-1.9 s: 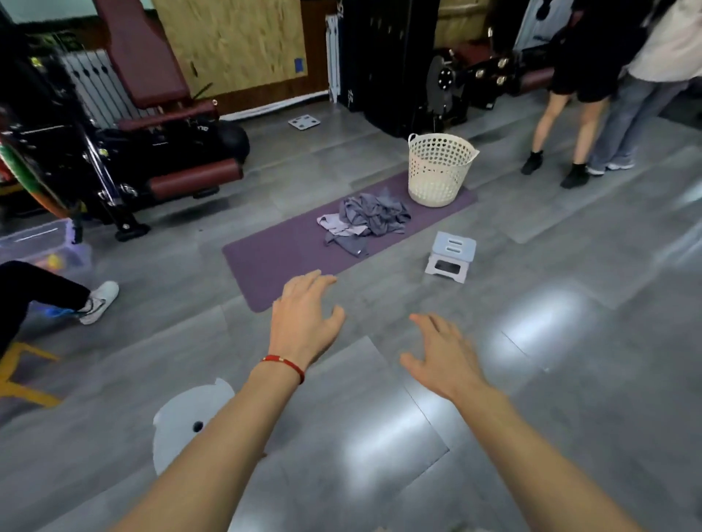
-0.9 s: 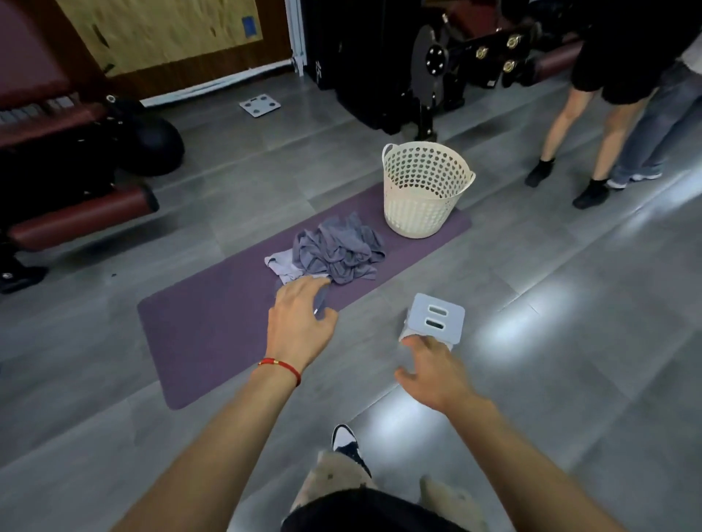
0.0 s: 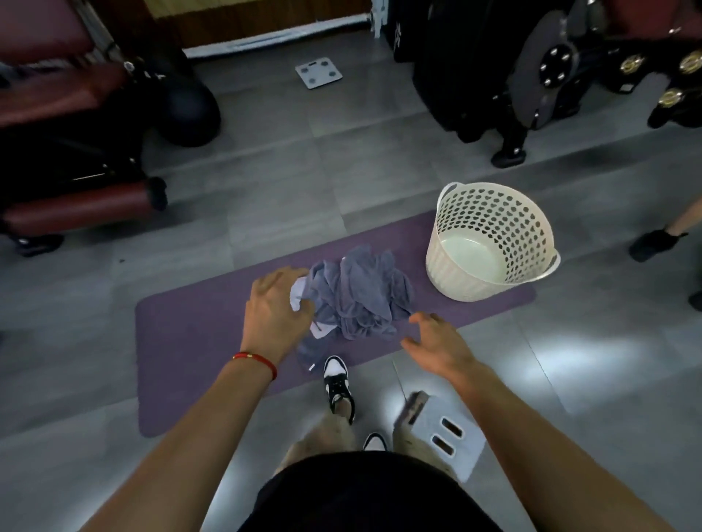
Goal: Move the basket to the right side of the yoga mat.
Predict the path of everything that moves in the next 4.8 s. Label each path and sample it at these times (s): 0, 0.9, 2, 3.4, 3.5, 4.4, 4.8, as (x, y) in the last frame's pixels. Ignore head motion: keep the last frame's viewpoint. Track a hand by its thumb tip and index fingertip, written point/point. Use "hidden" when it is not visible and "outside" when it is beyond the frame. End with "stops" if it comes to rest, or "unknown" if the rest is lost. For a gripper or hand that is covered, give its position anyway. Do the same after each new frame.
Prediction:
pile of gray towels: (351, 296) (351, 296) (351, 296) (335, 298) (335, 300) (243, 320) (246, 337)
left hand: (304, 302)/(308, 276) (372, 269)/(363, 254) (365, 326)/(357, 300) (315, 301)/(289, 297) (318, 301)/(293, 296) (226, 330)/(209, 322) (251, 329)/(241, 323)
right hand: (404, 340)/(412, 321) (435, 259)/(433, 254) (381, 300)/(381, 295) (343, 300)/(346, 279) (346, 300)/(353, 277) (249, 319)/(241, 297) (267, 293)/(264, 289)

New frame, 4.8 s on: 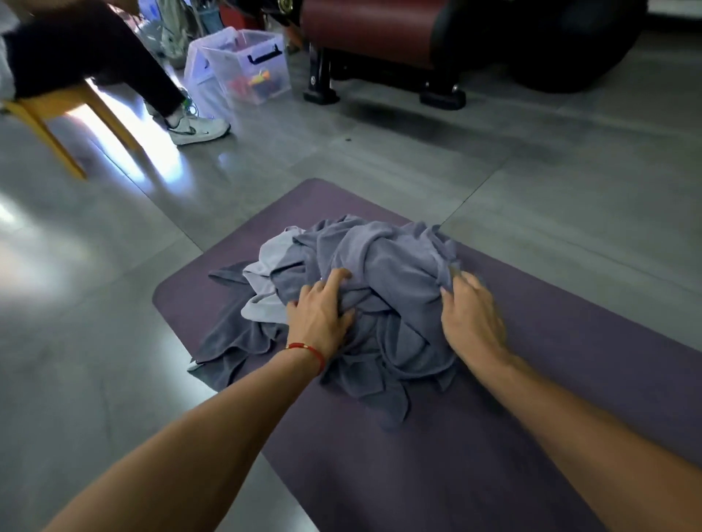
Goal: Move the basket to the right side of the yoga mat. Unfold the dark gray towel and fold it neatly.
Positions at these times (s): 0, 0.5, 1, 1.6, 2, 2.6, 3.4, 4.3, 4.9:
dark gray towel with white logo: (400, 280) (560, 315) outside outside outside outside outside outside outside
pile of gray towels: (329, 313) (351, 324) stops
left hand: (350, 310)/(348, 281) (378, 280)/(388, 242) (603, 487)/(608, 474) outside unknown
right hand: (447, 284)/(450, 275) outside outside unknown

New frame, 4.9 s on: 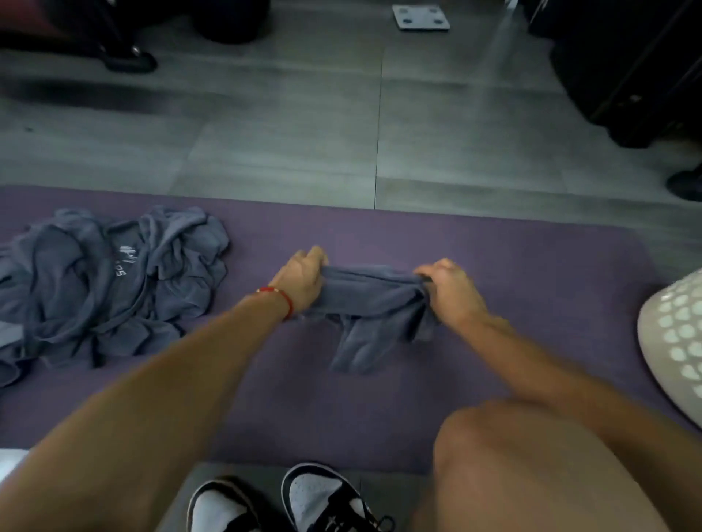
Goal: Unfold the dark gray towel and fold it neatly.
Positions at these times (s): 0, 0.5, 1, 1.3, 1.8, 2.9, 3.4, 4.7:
dark gray towel with white logo: (371, 309) (414, 318) (374, 297) (398, 291) (407, 272) (398, 294) (399, 303) (477, 335)
left hand: (313, 276)/(318, 266) (297, 248)/(301, 216) (309, 227)/(294, 218) (285, 225)/(282, 219) (275, 200)/(278, 191) (280, 384)/(281, 332) (430, 321)/(437, 291) (539, 295)/(562, 273)
right hand: (427, 285)/(415, 278) (457, 256)/(492, 236) (484, 255)/(475, 260) (480, 264)/(478, 272) (552, 251)/(546, 248) (493, 357)/(488, 336) (481, 406)/(483, 395) (580, 386)/(584, 386)

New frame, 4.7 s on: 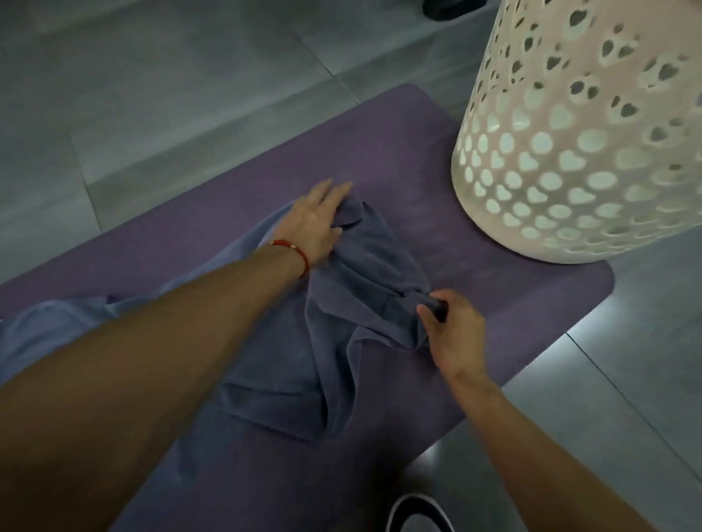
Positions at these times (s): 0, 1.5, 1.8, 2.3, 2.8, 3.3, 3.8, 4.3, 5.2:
dark gray towel with white logo: (280, 335) (348, 310) (261, 336) (181, 379) (128, 418) (144, 420) (182, 401) (188, 388) (223, 394)
left hand: (334, 230)/(343, 187) (361, 200)/(360, 176) (281, 300)/(279, 276) outside outside outside outside (111, 476)/(87, 441) (229, 519)/(229, 505)
right hand: (423, 305)/(428, 302) (523, 297)/(537, 290) (458, 295)/(462, 284) (152, 440)/(136, 424) outside (85, 469)/(83, 419) (94, 462)/(94, 398) (122, 444)/(106, 397) (452, 344)/(467, 338)

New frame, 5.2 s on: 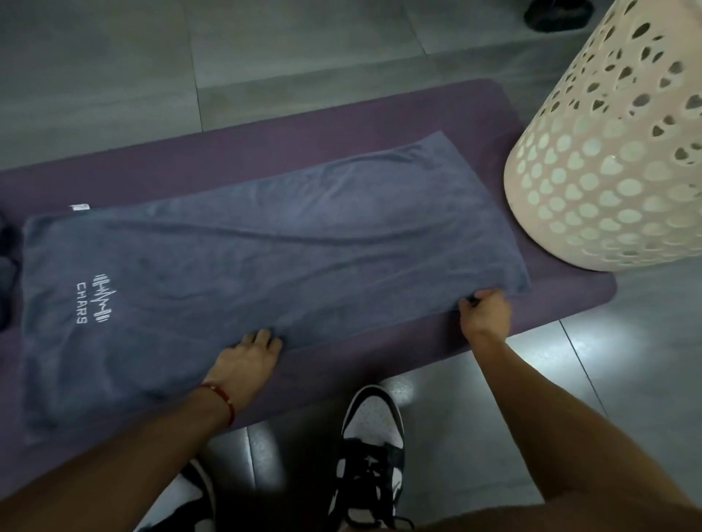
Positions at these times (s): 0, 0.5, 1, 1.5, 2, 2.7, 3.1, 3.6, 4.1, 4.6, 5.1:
dark gray towel with white logo: (280, 274) (286, 276) (284, 282) (260, 275) (247, 285) (271, 277) (310, 260) (329, 249) (354, 260) (385, 259) (383, 253)
left hand: (259, 366)/(259, 360) (265, 386)/(260, 392) (271, 388)/(277, 375) (51, 364)/(64, 348) (45, 438)/(41, 432) (187, 395)/(189, 360) (148, 284)/(164, 247) (188, 201)/(203, 190) (320, 134)/(324, 120) (441, 121)/(439, 127) (441, 135)/(451, 132)
right hand: (463, 301)/(477, 300) (466, 315)/(468, 305) (456, 330)/(463, 312) (250, 357)/(227, 339) (173, 443)/(152, 405) (199, 290)/(219, 302) (260, 311)/(283, 309) (283, 321)/(293, 313) (469, 271)/(465, 268) (533, 285)/(526, 287) (526, 276)/(538, 274)

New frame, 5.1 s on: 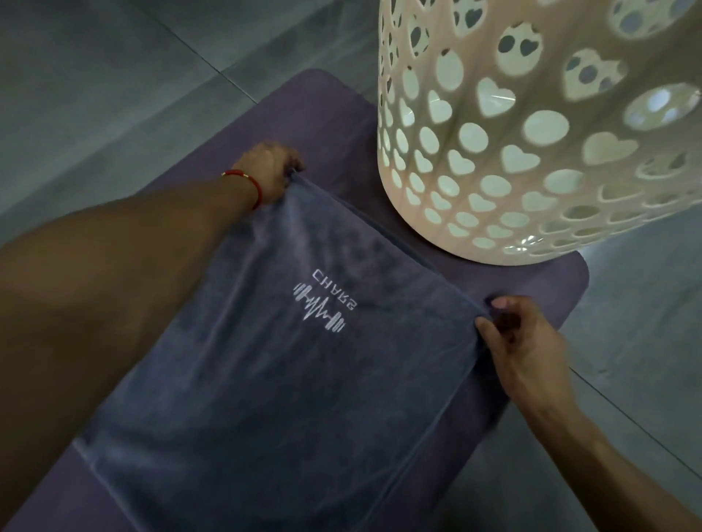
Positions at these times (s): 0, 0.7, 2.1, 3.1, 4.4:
dark gray towel with white logo: (291, 362) (234, 434) outside outside (165, 484)
left hand: (282, 174)/(294, 162) outside unknown
right hand: (478, 319)/(491, 306) (430, 298)/(432, 297) unknown

